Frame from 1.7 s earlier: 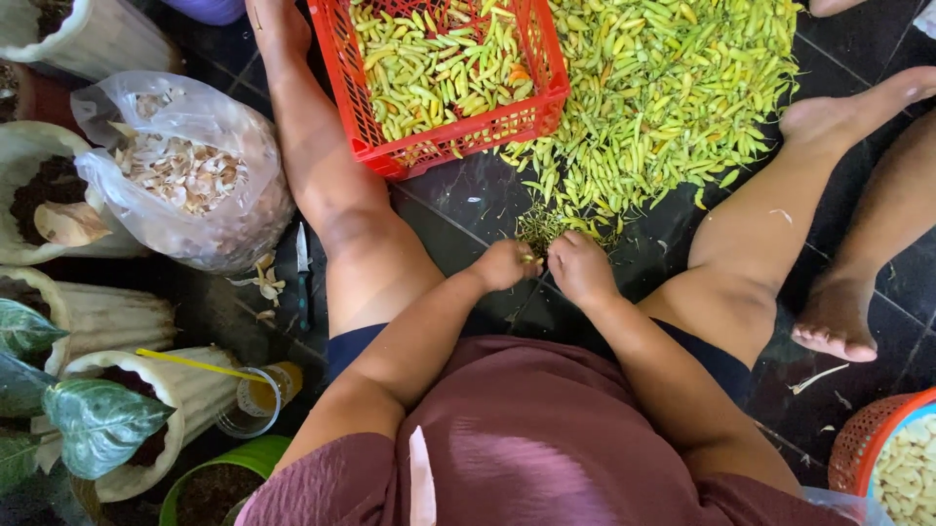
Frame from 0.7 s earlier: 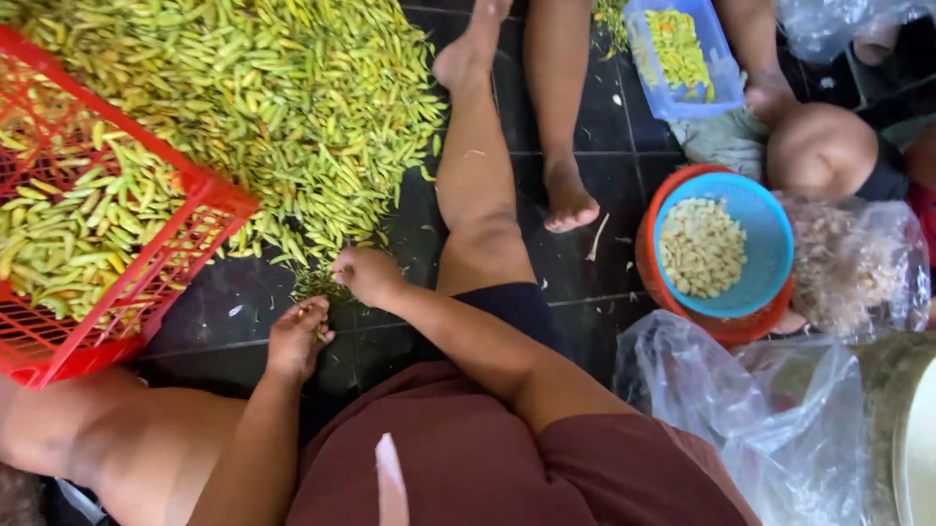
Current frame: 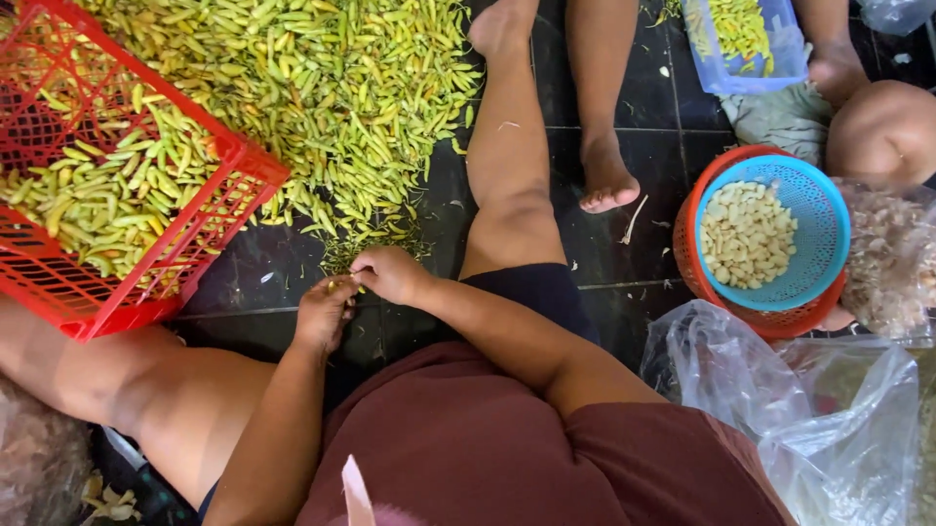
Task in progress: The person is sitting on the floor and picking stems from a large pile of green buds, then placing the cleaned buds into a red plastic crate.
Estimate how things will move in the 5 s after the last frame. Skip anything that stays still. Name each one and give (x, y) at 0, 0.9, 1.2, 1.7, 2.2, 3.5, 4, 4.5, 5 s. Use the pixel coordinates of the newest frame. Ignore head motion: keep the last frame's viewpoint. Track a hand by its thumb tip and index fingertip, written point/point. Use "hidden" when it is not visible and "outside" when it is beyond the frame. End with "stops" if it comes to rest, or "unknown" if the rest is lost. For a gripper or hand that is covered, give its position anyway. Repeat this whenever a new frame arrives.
handful of green chili buds: (336, 289) (331, 317) (336, 313) (329, 291) hidden hidden hidden hidden hidden
handful of green chili buds: hidden hidden hidden hidden hidden (332, 284) (337, 305) (346, 287) (343, 287)
left hand: (361, 280)/(353, 277) (333, 297)/(340, 290) (350, 296)/(347, 288) (340, 288)/(344, 289) (195, 228)/(143, 214) (336, 277)/(334, 279) (338, 287)/(339, 282) (362, 289)/(356, 285) (345, 291)/(350, 282)
right hand: (356, 276)/(354, 274) (387, 227)/(385, 228) (368, 232)/(371, 228) (349, 257)/(344, 260) (355, 258)/(354, 256) (350, 285)/(350, 281) (371, 208)/(380, 203) (352, 279)/(352, 280) (372, 193)/(384, 190)

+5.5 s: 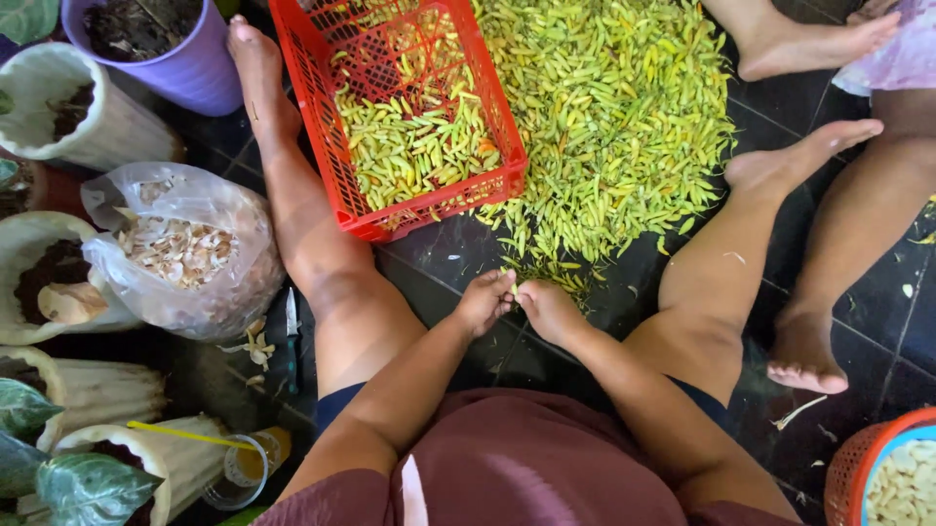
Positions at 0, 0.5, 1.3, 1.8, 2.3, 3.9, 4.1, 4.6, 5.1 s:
handful of green chili buds: (510, 286) (497, 294) (509, 278) (500, 271) (519, 274) (510, 290) (510, 293) (513, 279) (497, 274)
clump of chili stems and scraps: hidden hidden hidden hidden hidden (664, 90) (625, 110) (599, 112) hidden
left hand: (513, 272)/(513, 280) (507, 276)/(510, 283) (526, 272)/(524, 273) (513, 266)/(517, 267) (542, 276)/(534, 275) (528, 290)/(528, 294) (526, 293)/(526, 293) (530, 281)/(531, 284) (511, 274)/(518, 274)
right hand: (520, 298)/(520, 301) (606, 194)/(615, 186) (544, 268)/(542, 268) (618, 75)/(621, 67) (563, 227)/(559, 223) (651, 95)/(651, 95) (617, 111)/(629, 110) (609, 94)/(601, 88) unknown

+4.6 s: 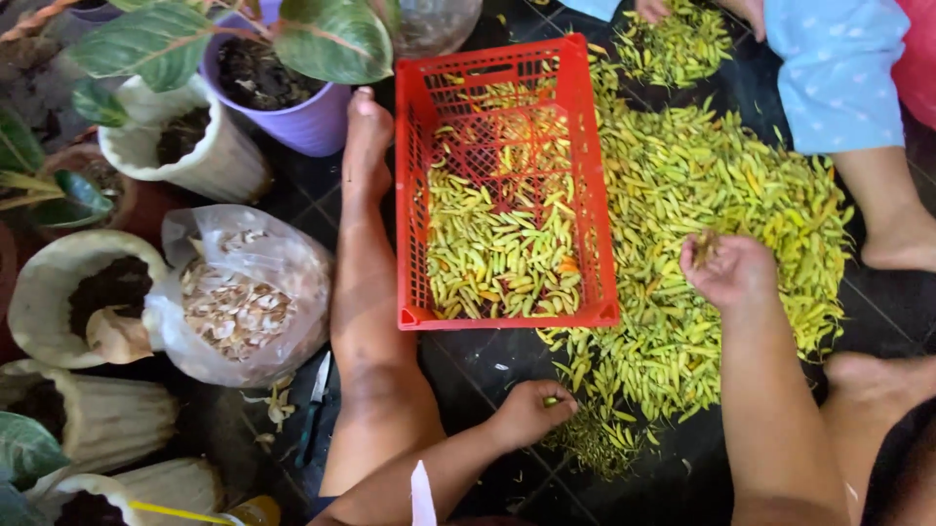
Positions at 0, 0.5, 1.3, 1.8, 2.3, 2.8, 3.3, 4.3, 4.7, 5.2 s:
handful of green chili buds: (553, 400) (536, 386) (523, 389) (545, 412) (519, 379) (537, 389) (523, 389) (520, 390) (541, 392) (536, 406)
left hand: (572, 411)/(572, 412) (552, 391)/(560, 393) (541, 387)/(537, 385) (557, 427)/(551, 418) (542, 386)/(535, 383) (549, 386)/(545, 386) (525, 372)/(527, 367) (538, 371)/(534, 374) (556, 410)/(551, 398) (559, 408)/(559, 398)

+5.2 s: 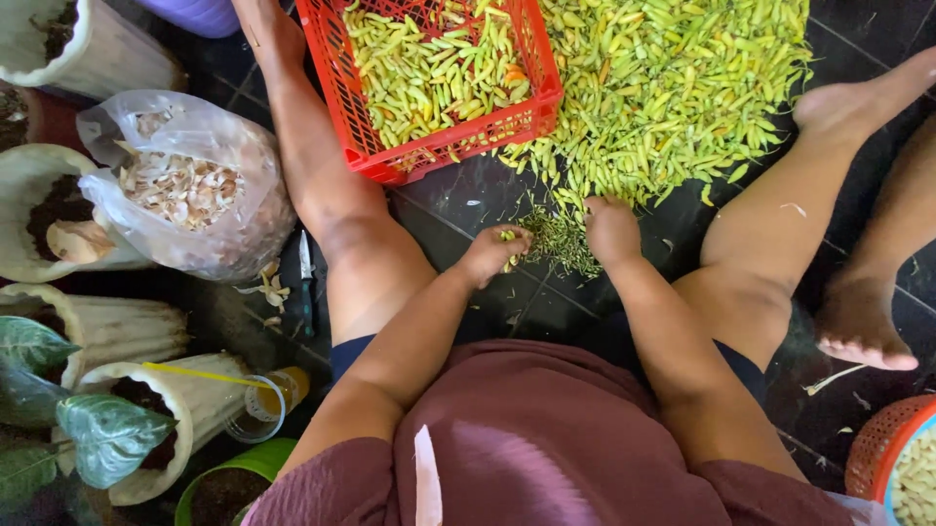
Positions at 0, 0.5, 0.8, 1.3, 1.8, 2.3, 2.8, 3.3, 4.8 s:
handful of green chili buds: (509, 250) (525, 250) (516, 263) (508, 242) (504, 235) (522, 245) (474, 120) hidden hidden
single green chili bud: hidden hidden hidden (548, 212) (548, 268) (543, 246) hidden hidden hidden
left hand: (530, 244)/(529, 237) (539, 258)/(534, 253) (537, 259)/(538, 254) (528, 227)/(525, 227) (519, 217)/(517, 224) (542, 242)/(540, 241) (494, 141)/(489, 113) (530, 205)/(519, 189) (543, 220)/(549, 212)
right hand: (585, 214)/(588, 202) (542, 244)/(542, 245) (558, 219)/(557, 222) (558, 218)/(562, 224) (547, 245)/(542, 245) (552, 238)/(551, 230) (567, 214)/(567, 215) (555, 207)/(556, 204) outside

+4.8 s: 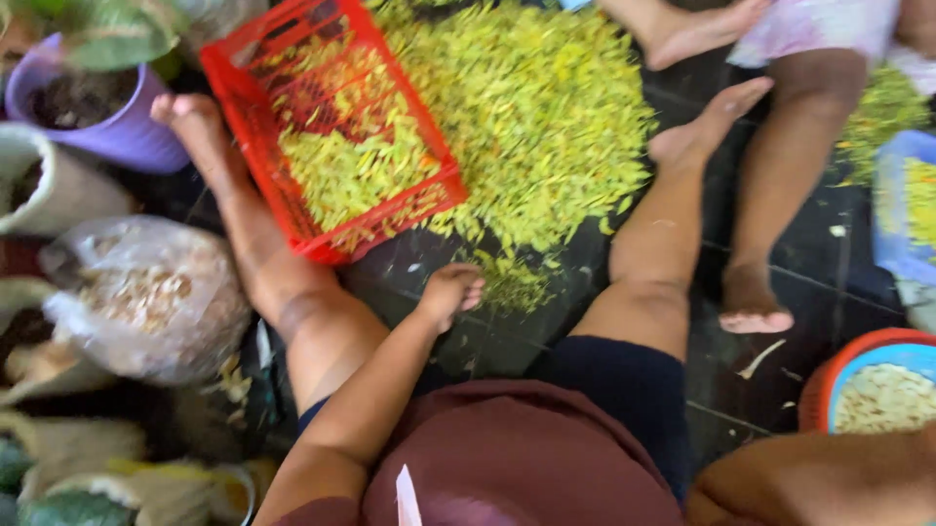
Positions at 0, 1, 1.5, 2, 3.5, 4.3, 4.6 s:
left hand: (471, 273)/(476, 266) (470, 292)/(461, 288) (463, 314)/(460, 313) (456, 302)/(458, 309) (461, 296)/(459, 296) (478, 310)/(470, 302) (468, 300)/(468, 292)
right hand: (757, 97)/(762, 83) (469, 275)/(472, 274) (458, 297)/(460, 297) (508, 256)/(514, 259) (506, 265)/(509, 264) (470, 294)/(468, 295) (500, 271)/(495, 262)

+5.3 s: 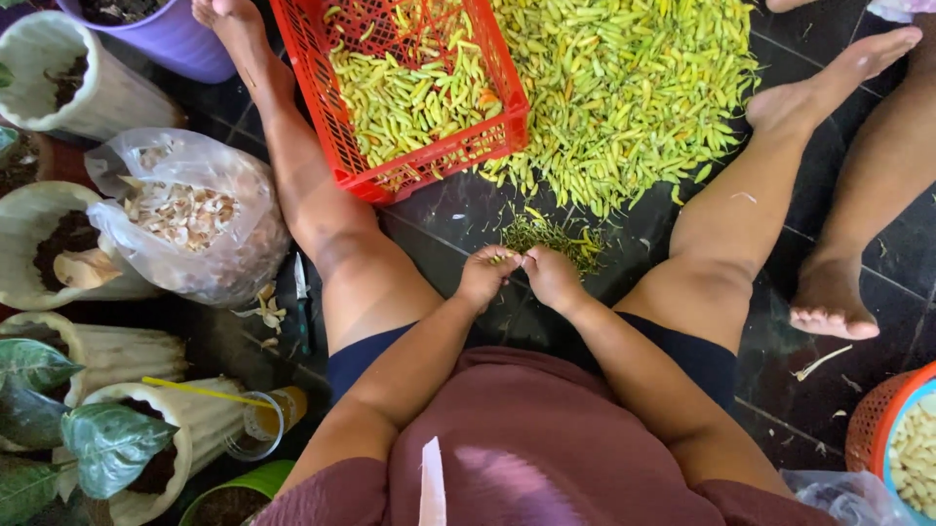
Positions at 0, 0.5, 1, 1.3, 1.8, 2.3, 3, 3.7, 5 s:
handful of green chili buds: (500, 260) (496, 271) (513, 265) (520, 265) (523, 275) (509, 269) (503, 270) (506, 268) (506, 254)
left hand: (521, 258)/(515, 256) (506, 254)/(508, 254) (532, 275)/(524, 262) (533, 275)/(528, 270) (527, 264)/(533, 258) (523, 251)/(521, 252) stops
right hand: (523, 259)/(527, 265) (574, 246)/(578, 246) (530, 264)/(532, 258) (539, 260)/(541, 261) (585, 241)/(583, 230) (588, 239)/(591, 235) (577, 237)/(579, 224) (518, 266)/(517, 267) (550, 248)/(547, 254)

